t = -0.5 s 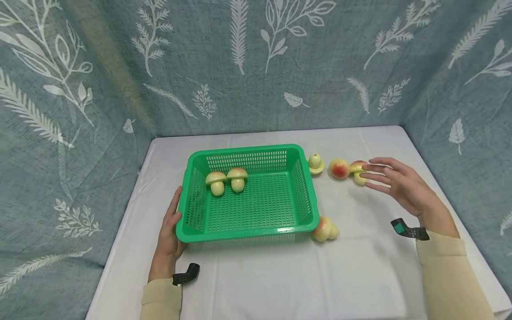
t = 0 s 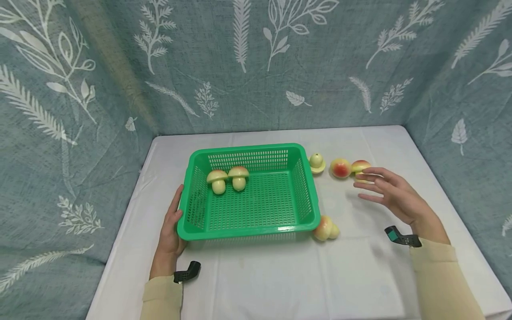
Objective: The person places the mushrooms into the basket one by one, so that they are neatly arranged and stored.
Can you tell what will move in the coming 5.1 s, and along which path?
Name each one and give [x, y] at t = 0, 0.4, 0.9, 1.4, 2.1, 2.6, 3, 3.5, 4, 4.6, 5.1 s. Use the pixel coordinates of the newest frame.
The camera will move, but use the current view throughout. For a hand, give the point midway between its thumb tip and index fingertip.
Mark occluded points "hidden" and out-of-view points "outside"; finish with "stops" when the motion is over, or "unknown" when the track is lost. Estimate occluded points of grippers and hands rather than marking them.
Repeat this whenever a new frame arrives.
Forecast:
yellow toy mushroom with reddish cap: [326, 228] [326, 228] [326, 228] [326, 228] [326, 228] [324, 229] [324, 229] [326, 226] [331, 216] [340, 198] [341, 182]
right hand: [353, 177] [352, 182] [345, 189] [337, 196] [318, 212] [309, 218] [309, 221] [312, 217] [320, 206] [332, 190] [334, 173]

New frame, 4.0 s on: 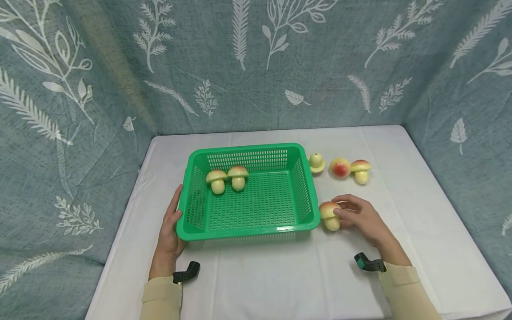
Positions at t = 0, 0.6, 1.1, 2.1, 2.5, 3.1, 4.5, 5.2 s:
yellow toy mushroom with reddish cap: [330, 215] [339, 197] [340, 181] [328, 159] [322, 156] [314, 152] [285, 153] [279, 157]
right hand: [320, 205] [332, 189] [333, 173] [323, 151] [317, 148] [308, 144] [278, 145] [272, 149]

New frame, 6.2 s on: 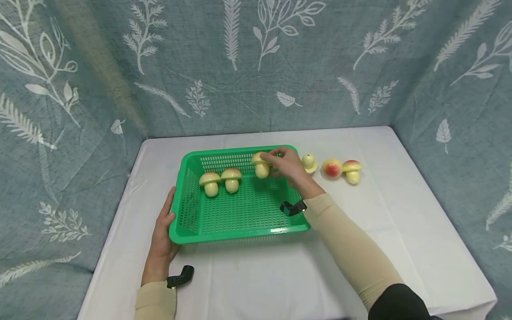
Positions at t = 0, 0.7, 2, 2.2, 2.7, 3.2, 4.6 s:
yellow toy mushroom with reddish cap: [262, 164] [258, 171] [255, 177] stops
right hand: [254, 155] [249, 160] [245, 167] [245, 167] [245, 167] [246, 167] [255, 155]

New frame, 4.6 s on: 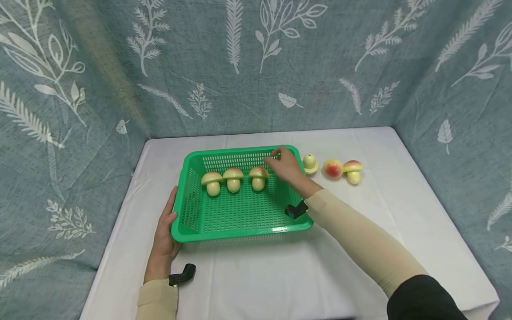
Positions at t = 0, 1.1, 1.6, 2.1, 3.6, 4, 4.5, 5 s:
right hand: [257, 156] [279, 144] [298, 138] [314, 139] [355, 150] [354, 151] [350, 156] [344, 159]

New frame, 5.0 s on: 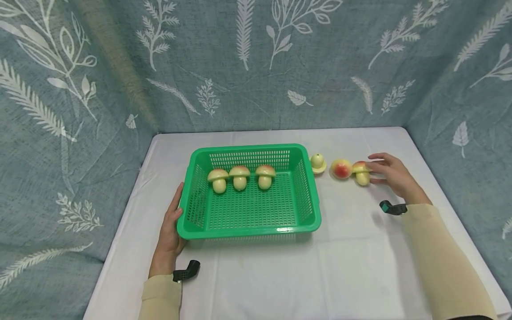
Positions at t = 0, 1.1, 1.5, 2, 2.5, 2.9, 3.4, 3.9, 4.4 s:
yellow toy mushroom with reddish cap: [362, 172] [361, 174] [363, 172] [365, 168] [367, 159] [358, 161] [345, 161] [330, 166] [315, 169]
right hand: [354, 160] [350, 164] [353, 163] [356, 159] [358, 150] [351, 146] [339, 145] [325, 146] [310, 147]

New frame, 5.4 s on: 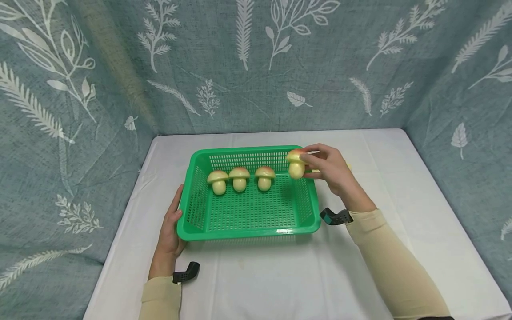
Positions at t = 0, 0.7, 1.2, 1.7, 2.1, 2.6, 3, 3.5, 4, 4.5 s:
yellow toy mushroom with reddish cap: [297, 163] [282, 172] [274, 179] [270, 182] [268, 185] [267, 189] [267, 192] [266, 200] [268, 204] [269, 206]
right hand: [290, 154] [273, 162] [265, 168] [262, 172] [259, 175] [256, 179] [254, 183] [254, 191] [255, 194] [256, 196]

